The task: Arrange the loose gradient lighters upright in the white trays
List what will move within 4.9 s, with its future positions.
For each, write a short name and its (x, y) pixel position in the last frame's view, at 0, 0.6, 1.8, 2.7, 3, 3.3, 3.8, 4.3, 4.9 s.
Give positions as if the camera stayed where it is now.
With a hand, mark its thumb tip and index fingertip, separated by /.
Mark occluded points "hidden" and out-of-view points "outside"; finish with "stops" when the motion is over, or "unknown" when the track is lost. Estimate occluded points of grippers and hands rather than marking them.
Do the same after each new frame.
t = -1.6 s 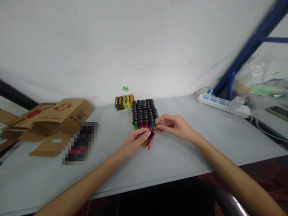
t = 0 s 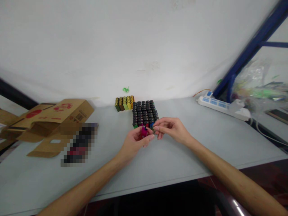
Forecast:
left hand: (155, 136)/(152, 134) (153, 132)/(150, 137) (152, 135)/(150, 136) (152, 133)/(151, 138) (153, 135)/(151, 138) (153, 133)/(152, 138) (154, 136)/(150, 140) (154, 140)/(151, 144) (154, 136)/(151, 141)
right hand: (155, 129)/(154, 128) (151, 133)/(151, 132) (157, 126)/(155, 126) (153, 132)/(151, 132) (153, 134)/(152, 132) (155, 134)/(151, 133) (154, 135)/(150, 132) (154, 140)/(151, 135) (155, 139)/(153, 135)

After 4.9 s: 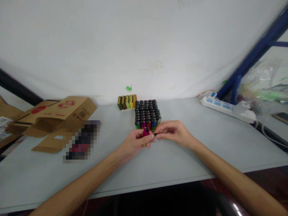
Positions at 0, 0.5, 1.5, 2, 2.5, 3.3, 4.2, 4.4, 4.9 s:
magenta-orange gradient lighter: (146, 134) (147, 137) (147, 139) (148, 139) (145, 136) (140, 137) (142, 139) (142, 138) (146, 140)
small black lighter part: (155, 135) (155, 131) (155, 134) hidden hidden (154, 135) (156, 129) (156, 129) (153, 131)
left hand: (156, 136)/(153, 141) (157, 139)/(154, 141) (156, 140)/(156, 140) (156, 139)/(156, 140) (155, 136)/(152, 141) (144, 127)/(143, 140) (146, 126)/(146, 142) (145, 127)/(145, 142) (151, 128)/(150, 143)
right hand: (157, 138)/(155, 134) (158, 135)/(156, 132) (157, 139)/(155, 136) (157, 139)/(154, 138) (156, 136)/(148, 130) (155, 138)/(150, 134) (159, 130)/(151, 127) (159, 129)/(150, 128) (156, 135)/(154, 130)

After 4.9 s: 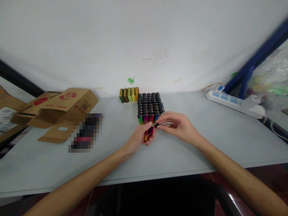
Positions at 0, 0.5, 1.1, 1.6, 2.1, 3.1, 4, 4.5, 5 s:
magenta-orange gradient lighter: (148, 133) (150, 134) (149, 132) (150, 134) (150, 134) (151, 135) (149, 138) stops
left hand: (154, 122)/(153, 136) (155, 121)/(157, 137) (157, 128)/(155, 138) (156, 123)/(155, 137) (154, 122)/(153, 136) (156, 124)/(154, 138) (156, 128)/(151, 139) (156, 128)/(151, 142) (159, 129)/(151, 143)
right hand: (159, 128)/(157, 124) (158, 130)/(156, 123) (158, 133)/(155, 122) (156, 132)/(155, 126) (156, 128)/(155, 126) (157, 131)/(156, 130) (155, 135)/(153, 130) (156, 134)/(156, 132) (156, 136)/(155, 132)

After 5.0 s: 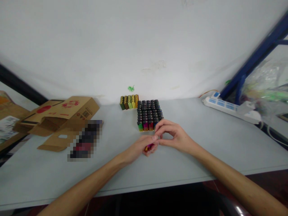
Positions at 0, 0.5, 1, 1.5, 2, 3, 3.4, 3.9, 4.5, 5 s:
magenta-orange gradient lighter: (150, 146) (151, 145) (153, 140) (147, 133) (145, 136) (146, 137) (143, 136) (143, 135) (144, 136) (147, 134)
left hand: (159, 136)/(151, 150) (158, 132)/(156, 144) (159, 134)/(156, 143) (157, 133)/(149, 141) (155, 133)/(144, 143) (155, 135)/(144, 144) (151, 133)/(143, 143) (150, 133)/(143, 142) (153, 132)/(143, 142) (156, 133)/(151, 139)
right hand: (155, 143)/(155, 139) (156, 138)/(155, 134) (159, 141)/(153, 128) (162, 126)/(160, 122) (162, 126)/(159, 125) (163, 124)/(161, 125) (163, 124)/(160, 125) (163, 123)/(161, 123) (166, 122)/(167, 124) (166, 123)/(166, 125)

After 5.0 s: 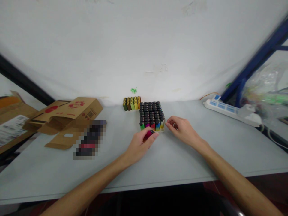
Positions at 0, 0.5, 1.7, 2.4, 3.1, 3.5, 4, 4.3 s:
magenta-orange gradient lighter: (149, 134) (154, 134) (166, 125) (164, 124) stops
left hand: (158, 134)/(153, 139) (161, 136)/(158, 134) (159, 131)/(162, 141) (140, 125)/(132, 135) (141, 125)/(134, 133) (138, 121)/(132, 132) (135, 116)/(130, 127) (136, 117)/(131, 127)
right hand: (167, 124)/(167, 126) (165, 127)/(164, 128) (165, 128)/(168, 123) (163, 125)/(167, 125) (162, 128)/(165, 127) (166, 131)/(166, 128) (170, 126)/(169, 128) (170, 126)/(169, 128)

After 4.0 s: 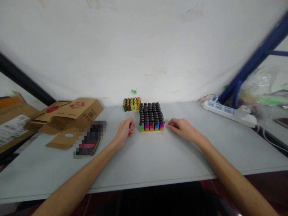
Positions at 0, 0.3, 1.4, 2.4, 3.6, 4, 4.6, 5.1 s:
magenta-orange gradient lighter: (162, 126) (162, 126) (162, 128) (156, 143) (49, 138) hidden hidden hidden
left hand: (135, 117)/(130, 128) (136, 118)/(131, 128) (136, 117)/(141, 115) (154, 141)/(156, 132) (47, 138)/(42, 140) (78, 128)/(76, 129) (82, 126)/(80, 128) (68, 133)/(66, 133)
right hand: (169, 126)/(168, 128) (169, 126)/(168, 128) (160, 131)/(163, 122) (154, 146)/(158, 143) (159, 138)/(155, 137) (160, 136)/(156, 136) (161, 137)/(158, 138) (161, 137)/(158, 138)

